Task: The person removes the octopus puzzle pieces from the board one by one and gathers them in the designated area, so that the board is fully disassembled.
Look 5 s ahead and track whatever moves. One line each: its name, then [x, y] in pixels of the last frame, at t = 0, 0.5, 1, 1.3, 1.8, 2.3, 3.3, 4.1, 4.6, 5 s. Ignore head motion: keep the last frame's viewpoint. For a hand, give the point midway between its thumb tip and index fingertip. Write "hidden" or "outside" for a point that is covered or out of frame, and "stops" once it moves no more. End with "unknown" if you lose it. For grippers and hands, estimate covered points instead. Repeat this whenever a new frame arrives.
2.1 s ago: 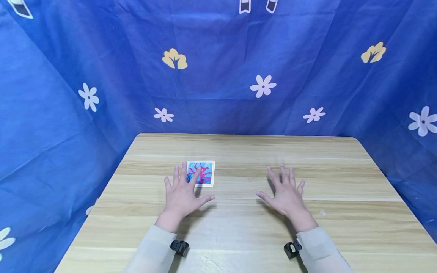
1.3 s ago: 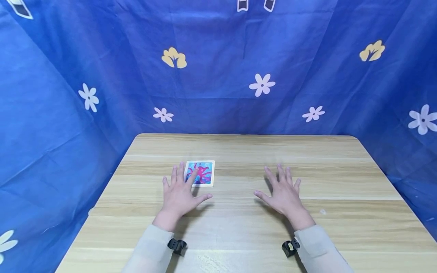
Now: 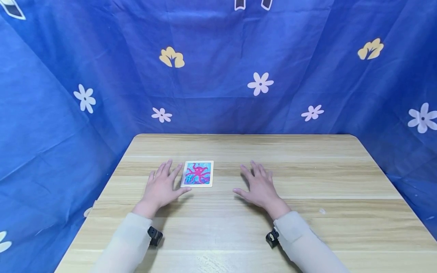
octopus puzzle board: [197, 174] [197, 174] [197, 174] [197, 174] [197, 174] [197, 174] [208, 181] [220, 189] [227, 192] [232, 194]
blue corner piece with pink tentacle: [191, 167] [191, 167] [191, 167] [191, 167] [191, 166] [191, 167] [200, 173] [212, 180] [218, 183] [224, 185]
blue and pink edge piece: [199, 167] [199, 167] [199, 167] [199, 167] [199, 166] [199, 167] [208, 173] [220, 180] [227, 183] [233, 185]
light blue corner piece: [207, 167] [207, 167] [207, 167] [207, 167] [207, 166] [207, 167] [217, 172] [229, 180] [236, 183] [242, 185]
left hand: [173, 177] [173, 178] [172, 178] [172, 179] [171, 180] [171, 181] [181, 188] [192, 197] [200, 200] [206, 203]
right hand: [226, 177] [216, 178] [206, 179] [202, 180] [201, 178] [201, 178] [211, 185] [223, 194] [231, 198] [237, 200]

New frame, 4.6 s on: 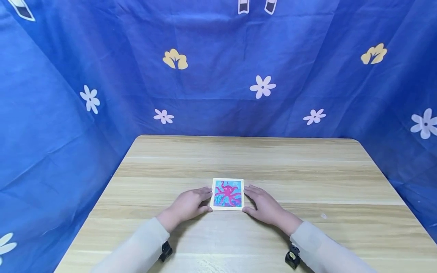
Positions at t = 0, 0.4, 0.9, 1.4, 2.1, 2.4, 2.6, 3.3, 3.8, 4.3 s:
octopus puzzle board: [227, 194] [233, 197] [238, 201] [240, 203] stops
blue corner piece with pink tentacle: [219, 185] [225, 187] [229, 191] [232, 193] stops
blue and pink edge piece: [228, 185] [234, 188] [238, 191] [240, 193] [242, 195] [241, 195] [241, 194] [241, 194] [241, 194] hidden
light blue corner piece: [237, 185] [243, 188] [248, 192] [249, 193] [250, 196] [250, 195] [250, 195] [250, 195] hidden hidden
left hand: [200, 202] [206, 205] [211, 210] [213, 212] stops
right hand: [232, 201] [238, 203] [243, 207] [246, 210] [247, 212] [248, 212] [248, 211] [242, 196] [229, 190] [220, 191]

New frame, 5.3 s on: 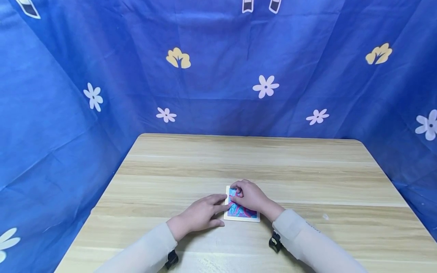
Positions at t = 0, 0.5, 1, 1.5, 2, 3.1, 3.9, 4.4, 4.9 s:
blue corner piece with pink tentacle: [234, 193] [233, 193] [234, 192] [234, 191] [233, 191] [250, 186] [265, 188] stops
right hand: [219, 194] [219, 195] [219, 195] [219, 194] [219, 191] [239, 184] [254, 185] stops

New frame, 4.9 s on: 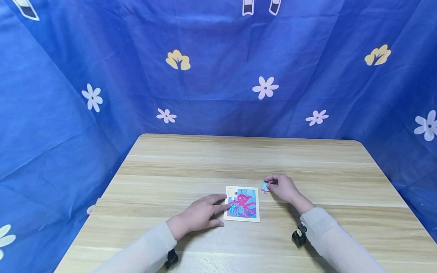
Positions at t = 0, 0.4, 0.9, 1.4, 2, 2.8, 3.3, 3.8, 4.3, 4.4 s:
left hand: [216, 216] [215, 214] [215, 214] [218, 213] [223, 214] [225, 218] [227, 220] unknown
right hand: [255, 184] [254, 182] [249, 180] [240, 183] [232, 187] [229, 194] [228, 198] [228, 199] [228, 194] [228, 194]

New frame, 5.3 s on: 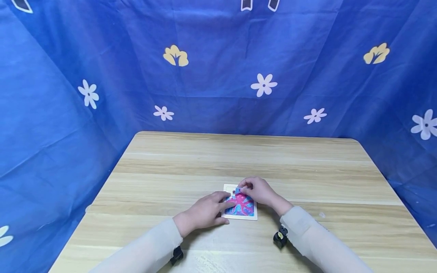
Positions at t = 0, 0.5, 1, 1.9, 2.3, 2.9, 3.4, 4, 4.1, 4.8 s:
blue and pink edge piece: [238, 191] [238, 191] [238, 190] [239, 189] [241, 187] [252, 183] [264, 180] [274, 184] [276, 186] [278, 188]
right hand: [228, 190] [228, 190] [229, 188] [230, 188] [232, 186] [242, 182] [254, 178] [264, 181] [266, 182] [269, 185]

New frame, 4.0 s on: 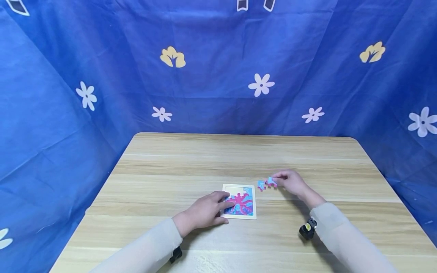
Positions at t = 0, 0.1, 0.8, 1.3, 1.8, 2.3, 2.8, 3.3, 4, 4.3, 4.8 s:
right hand: [261, 179] [263, 180] [267, 184] [267, 184] [266, 182] [255, 179] [241, 185] [236, 191] [234, 196] stops

